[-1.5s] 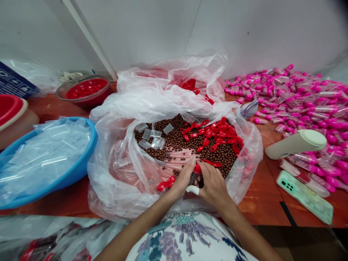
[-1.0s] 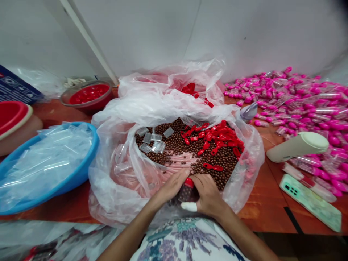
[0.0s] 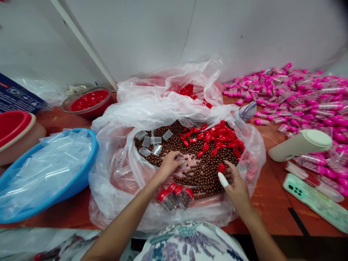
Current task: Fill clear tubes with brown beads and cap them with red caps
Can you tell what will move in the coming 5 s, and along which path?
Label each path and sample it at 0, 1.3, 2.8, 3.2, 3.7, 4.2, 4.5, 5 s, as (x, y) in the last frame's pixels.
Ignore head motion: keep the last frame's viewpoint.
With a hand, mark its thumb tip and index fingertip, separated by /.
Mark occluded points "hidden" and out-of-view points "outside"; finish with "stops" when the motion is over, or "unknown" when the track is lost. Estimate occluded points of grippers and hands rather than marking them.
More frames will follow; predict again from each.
clear plastic tube: (180, 159) (209, 175) (199, 176) (200, 180) (198, 180) (197, 179) (198, 181) (193, 186)
red plastic cap: (222, 168) (231, 173) (208, 171) (207, 173) (205, 172) (202, 170) (202, 173) (197, 176)
left hand: (185, 161)/(184, 157) (208, 173)/(209, 170) (202, 178)/(203, 171) (201, 182)/(200, 177) (203, 183)/(200, 179) (198, 180)/(196, 177) (200, 182)/(197, 179) (192, 168)/(201, 171)
right hand: (222, 175)/(223, 163) (231, 176)/(230, 164) (212, 178)/(207, 164) (203, 184)/(205, 164) (209, 178)/(204, 167) (207, 180)/(209, 165) (208, 177)/(211, 162) (197, 191)/(196, 169)

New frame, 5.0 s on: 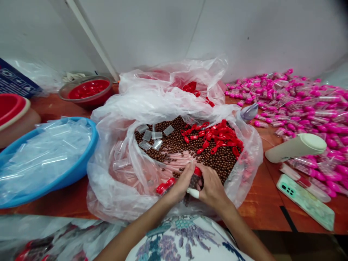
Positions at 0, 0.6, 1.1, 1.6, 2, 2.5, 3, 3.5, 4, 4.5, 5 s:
clear plastic tube: (195, 180) (169, 197) hidden hidden hidden hidden hidden hidden hidden hidden hidden
red plastic cap: (197, 172) (169, 184) hidden hidden hidden hidden hidden hidden hidden hidden hidden
clear plastic tube: hidden (155, 136) (171, 149) (199, 161) (207, 165) (210, 168) (206, 162) (196, 161) (194, 163) (195, 165) (193, 169)
red plastic cap: hidden hidden hidden hidden hidden hidden (219, 144) (206, 154) (200, 158) (202, 160) (198, 162)
left hand: (193, 163)/(200, 167) (165, 147)/(166, 145) (173, 152)/(175, 146) (197, 159)/(198, 155) (204, 164)/(205, 160) (209, 166)/(208, 163) (201, 164)/(200, 160) (196, 167)/(195, 157) (194, 167)/(194, 157) (196, 169)/(196, 159) (197, 173)/(197, 163)
right hand: (196, 186)/(196, 165) (174, 217)/(172, 180) (214, 168)/(205, 157) (227, 175)/(218, 163) (228, 173)/(220, 163) (228, 172)/(220, 161) (226, 157)/(214, 147) (209, 159)/(206, 150) (205, 165)/(201, 155) (206, 167)/(203, 156) (197, 176)/(199, 158)

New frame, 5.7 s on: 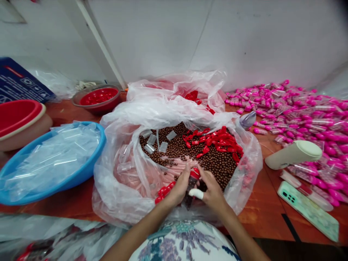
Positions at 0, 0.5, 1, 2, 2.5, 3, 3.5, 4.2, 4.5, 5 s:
clear plastic tube: hidden hidden (163, 145) (201, 163) (209, 167) (212, 168) (206, 164) (202, 165) (203, 166) (203, 168)
red plastic cap: hidden hidden hidden (222, 168) (232, 174) (228, 174) (222, 161) (211, 162) (208, 164) (208, 165)
bunch of red-capped bead tubes: (166, 194) (166, 194) (165, 202) (177, 196) stops
right hand: (194, 187)/(198, 166) (192, 190)/(193, 172) (174, 221)/(169, 188) (224, 165)/(222, 160) (238, 168)/(233, 165) (230, 170)/(230, 164) (229, 163)/(228, 157) (216, 163)/(214, 157) (214, 167)/(210, 161) (204, 175)/(207, 160)

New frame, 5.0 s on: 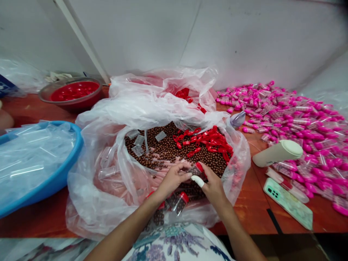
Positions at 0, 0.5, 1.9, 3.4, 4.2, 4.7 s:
clear plastic tube: (195, 171) (192, 177) (184, 189) hidden hidden hidden
red plastic cap: (200, 167) (195, 169) (186, 179) hidden hidden hidden
bunch of red-capped bead tubes: (167, 205) (167, 205) (167, 205) (158, 209) (99, 248) outside
left hand: (194, 176)/(192, 170) (193, 171)/(193, 172) (182, 170)/(190, 188) (157, 223)/(151, 192) outside/(101, 224) outside
right hand: (196, 178)/(199, 162) (194, 184)/(194, 166) (182, 196)/(186, 175) (164, 218)/(166, 188) (110, 249)/(117, 203) outside

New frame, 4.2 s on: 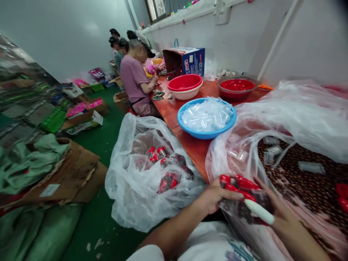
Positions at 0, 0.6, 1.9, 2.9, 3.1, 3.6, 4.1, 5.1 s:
bunch of red-capped bead tubes: (243, 194) (165, 151) hidden hidden hidden hidden hidden hidden
clear plastic tube: hidden hidden (296, 183) outside outside outside outside outside
left hand: (244, 203)/(240, 180) (166, 149)/(160, 144) (304, 186)/(304, 185) outside outside outside outside outside
right hand: (253, 205)/(253, 178) (214, 192)/(210, 178) outside outside outside outside outside outside

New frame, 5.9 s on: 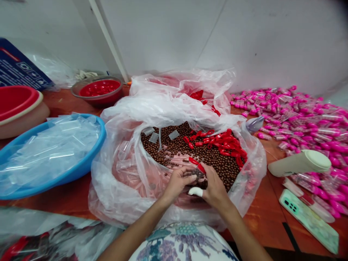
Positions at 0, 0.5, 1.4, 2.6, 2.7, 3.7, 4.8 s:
clear plastic tube: (196, 175) (191, 185) (183, 188) (171, 202) stops
red plastic cap: (197, 165) (193, 173) (185, 178) (170, 191) (170, 191) (170, 191) hidden
clear plastic tube: hidden hidden hidden (199, 155) (203, 155) (184, 164) (192, 172)
red plastic cap: hidden hidden hidden hidden hidden (197, 144) (201, 166)
left hand: (198, 178)/(196, 171) (189, 164)/(201, 174) (183, 158)/(186, 159) (200, 155)/(199, 152) (202, 158)/(203, 153) (186, 166)/(185, 158) (193, 175)/(194, 166)
right hand: (196, 183)/(200, 164) (193, 191)/(192, 173) (183, 200)/(185, 176) (216, 178)/(206, 166) (220, 176)/(211, 164) (199, 147)/(196, 143) (205, 169)/(200, 165)

